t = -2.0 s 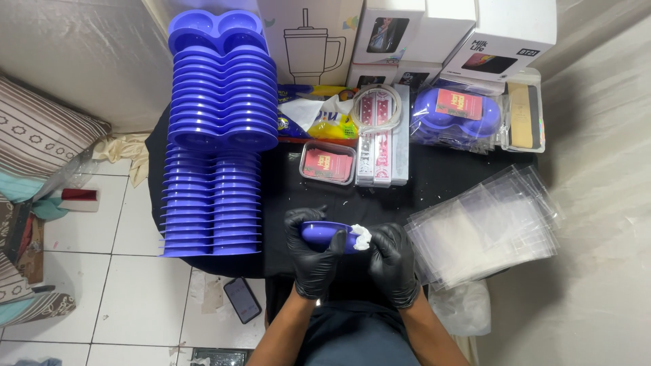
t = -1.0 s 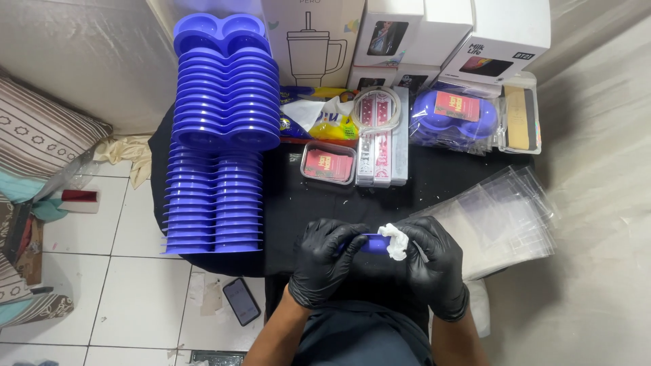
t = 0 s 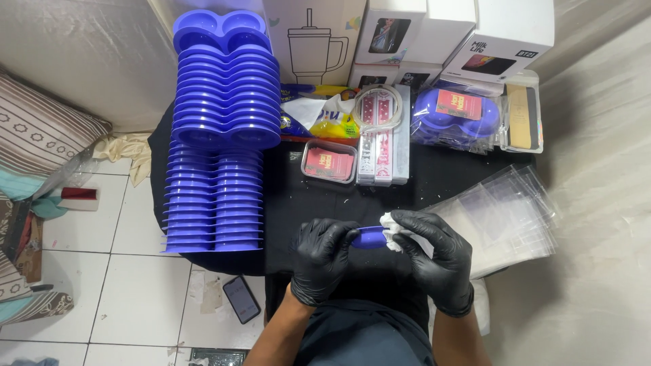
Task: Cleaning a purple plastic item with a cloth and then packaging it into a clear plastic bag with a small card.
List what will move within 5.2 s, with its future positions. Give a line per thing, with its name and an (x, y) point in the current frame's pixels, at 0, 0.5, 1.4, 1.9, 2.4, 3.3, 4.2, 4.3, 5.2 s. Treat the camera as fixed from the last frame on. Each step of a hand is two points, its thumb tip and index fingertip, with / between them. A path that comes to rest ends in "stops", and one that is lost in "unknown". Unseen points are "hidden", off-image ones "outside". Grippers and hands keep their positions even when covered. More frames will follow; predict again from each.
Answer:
purple double donut mold: (351, 237) (352, 240) (357, 242) (360, 231) (358, 217) (341, 223) (342, 221) (344, 221) (354, 234)
crumpled white wiping cloth: (393, 232) (390, 236) (389, 241) (387, 229) (379, 231) (375, 240) (368, 246) (369, 244) (393, 212)
left hand: (355, 229)/(355, 226) (357, 232)/(357, 230) (349, 229)/(350, 237) (336, 214)/(343, 220) (356, 225)/(328, 186) (348, 216)/(305, 195) (314, 196)/(354, 196) (334, 201)/(361, 193) (347, 230)/(360, 221)
right hand: (390, 235)/(398, 219) (393, 241)/(393, 221) (385, 234)/(386, 225) (391, 215)/(387, 216) (381, 210)/(383, 212) (376, 229)/(378, 227) (382, 254)/(374, 245) (385, 254)/(376, 246) (400, 223)/(400, 210)

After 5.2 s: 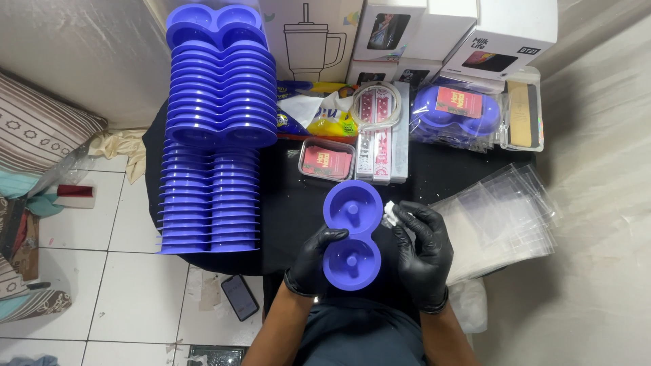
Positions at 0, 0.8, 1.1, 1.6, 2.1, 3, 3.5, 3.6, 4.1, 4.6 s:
purple double donut mold: (352, 235) (364, 241) (362, 241) (357, 235) (353, 230) (359, 232) (367, 232) (368, 231) (355, 236) (364, 244)
crumpled white wiping cloth: (391, 213) (368, 229) (367, 239) (379, 213) (377, 250) (370, 240) (393, 254) (400, 246) (396, 206) (352, 217)
left hand: (345, 231)/(358, 222) (355, 213)/(382, 210) (347, 213)/(379, 216) (336, 209)/(362, 220) (324, 210)/(356, 217) (342, 232)/(354, 193) (373, 256)/(351, 212) (374, 258)/(354, 211) (334, 211)/(355, 202) (350, 212)/(371, 225)
right hand: (398, 224)/(398, 211) (367, 223)/(362, 218) (371, 232)/(355, 233) (383, 224)/(380, 214) (387, 247)/(376, 246) (385, 249)/(366, 230) (390, 245)/(382, 247) (397, 235)/(385, 233) (404, 220)/(400, 197) (370, 226)/(350, 228)

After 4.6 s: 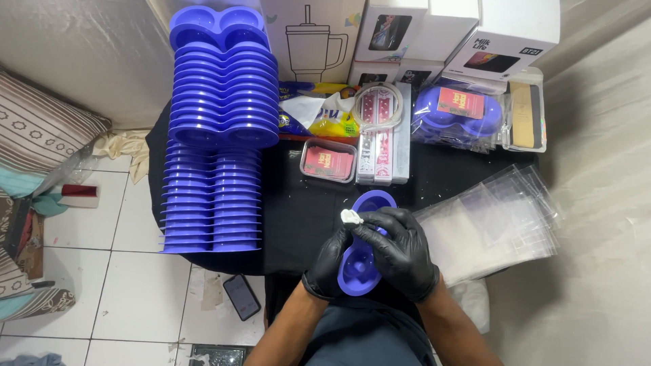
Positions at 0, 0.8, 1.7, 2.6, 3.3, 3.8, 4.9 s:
purple double donut mold: (364, 244) (361, 240) (356, 232) (369, 238) (360, 233) (356, 220) (342, 215)
crumpled white wiping cloth: (352, 217) (382, 209) (378, 215) (404, 203) (336, 257) (327, 264) (350, 254)
left hand: (350, 212)/(371, 225) (351, 229)/(359, 195) (334, 205)/(361, 209) (346, 225)/(367, 208) (338, 206)/(382, 215) (330, 197)/(351, 211) (321, 208)/(339, 208)
right hand: (370, 226)/(350, 227) (377, 215)/(382, 220) (378, 220)/(381, 207) (410, 211)/(413, 203) (346, 265)/(343, 261) (345, 270)/(332, 265) (357, 251)/(356, 244)

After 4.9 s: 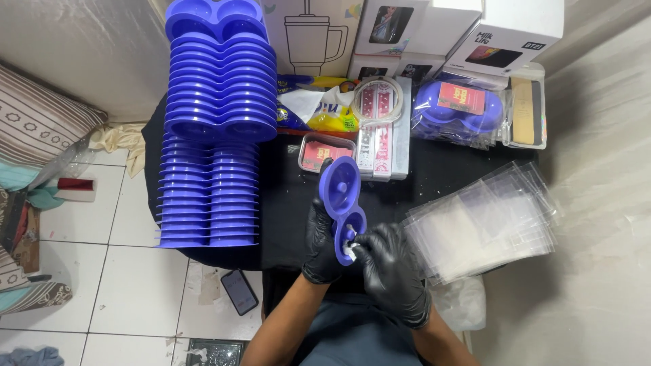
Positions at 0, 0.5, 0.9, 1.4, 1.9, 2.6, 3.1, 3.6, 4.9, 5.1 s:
purple double donut mold: (343, 210) (339, 214) (348, 215) (350, 215) (355, 212) (349, 206) (337, 201) (341, 207) (346, 204) (349, 199)
crumpled white wiping cloth: (350, 250) (375, 226) (355, 228) (371, 234) (341, 250) (379, 209) (365, 227) (369, 216) (357, 216) (362, 210)
left hand: (322, 203)/(340, 203) (327, 220)/(326, 186) (324, 207)/(347, 185) (328, 199)/(351, 194) (331, 193)/(360, 196) (345, 185)/(361, 182) (314, 197)/(330, 176) (317, 203)/(350, 192) (335, 191)/(340, 179) (331, 186)/(340, 176)
right hand: (357, 247)/(356, 240) (387, 232)/(380, 228) (358, 244)/(359, 241) (394, 231)/(388, 218) (360, 252)/(339, 250) (386, 228)/(391, 218) (365, 239)/(362, 235) (382, 234)/(379, 230) (354, 229)/(357, 217) (362, 221)/(363, 212)

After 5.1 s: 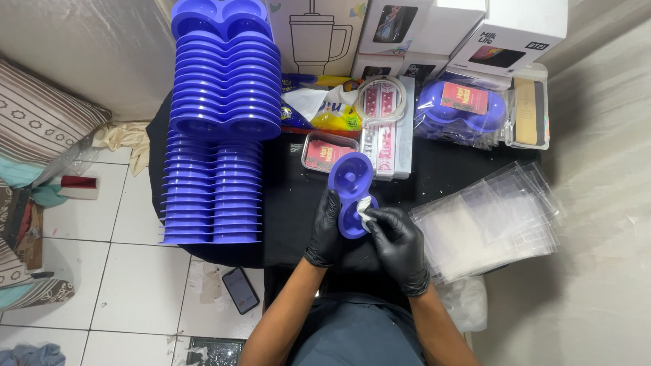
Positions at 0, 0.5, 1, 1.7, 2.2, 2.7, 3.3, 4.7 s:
purple double donut mold: (352, 197) (352, 207) (346, 206) (345, 210) (344, 209) (345, 211) (349, 213) (344, 211)
crumpled white wiping cloth: (364, 208) (361, 216) (354, 227) (347, 231) (379, 191) (343, 213) (332, 209) (361, 208)
left hand: (334, 184)/(343, 175) (329, 178)/(356, 182) (325, 186)/(353, 190) (323, 189)/(352, 192) (322, 191)/(356, 190) (331, 200)/(357, 201) (338, 182)/(356, 167) (321, 189)/(356, 200)
right hand: (365, 219)/(366, 210) (354, 231)/(357, 230) (365, 229)/(364, 227) (340, 240)/(346, 241) (374, 205)/(384, 207) (347, 225)/(349, 223) (346, 212)/(340, 207) (375, 217)/(367, 201)

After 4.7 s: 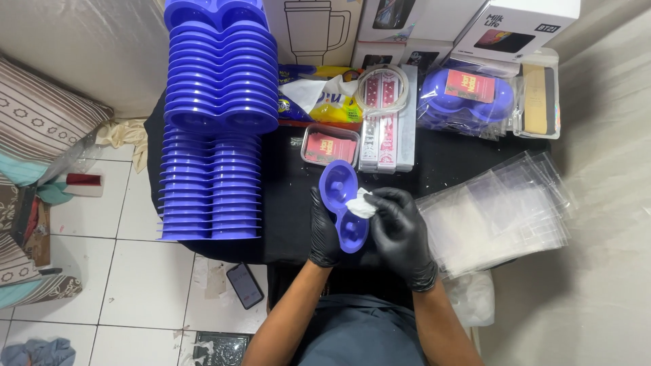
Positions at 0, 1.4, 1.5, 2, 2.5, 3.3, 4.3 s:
crumpled white wiping cloth: (361, 204) (349, 217) (349, 217) (360, 217) (351, 189) (338, 196) (345, 233)
left hand: (320, 185)/(356, 196) (324, 178)/(352, 195) (319, 176)/(347, 194) (319, 186)/(343, 187) (332, 182)/(351, 170) (328, 179)/(353, 168) (326, 178)/(354, 185)
right hand: (376, 214)/(367, 197) (356, 224)/(351, 219) (354, 229)/(354, 224) (370, 218)/(368, 218) (352, 196)/(356, 195) (344, 201)/(342, 202) (351, 238)/(347, 241)

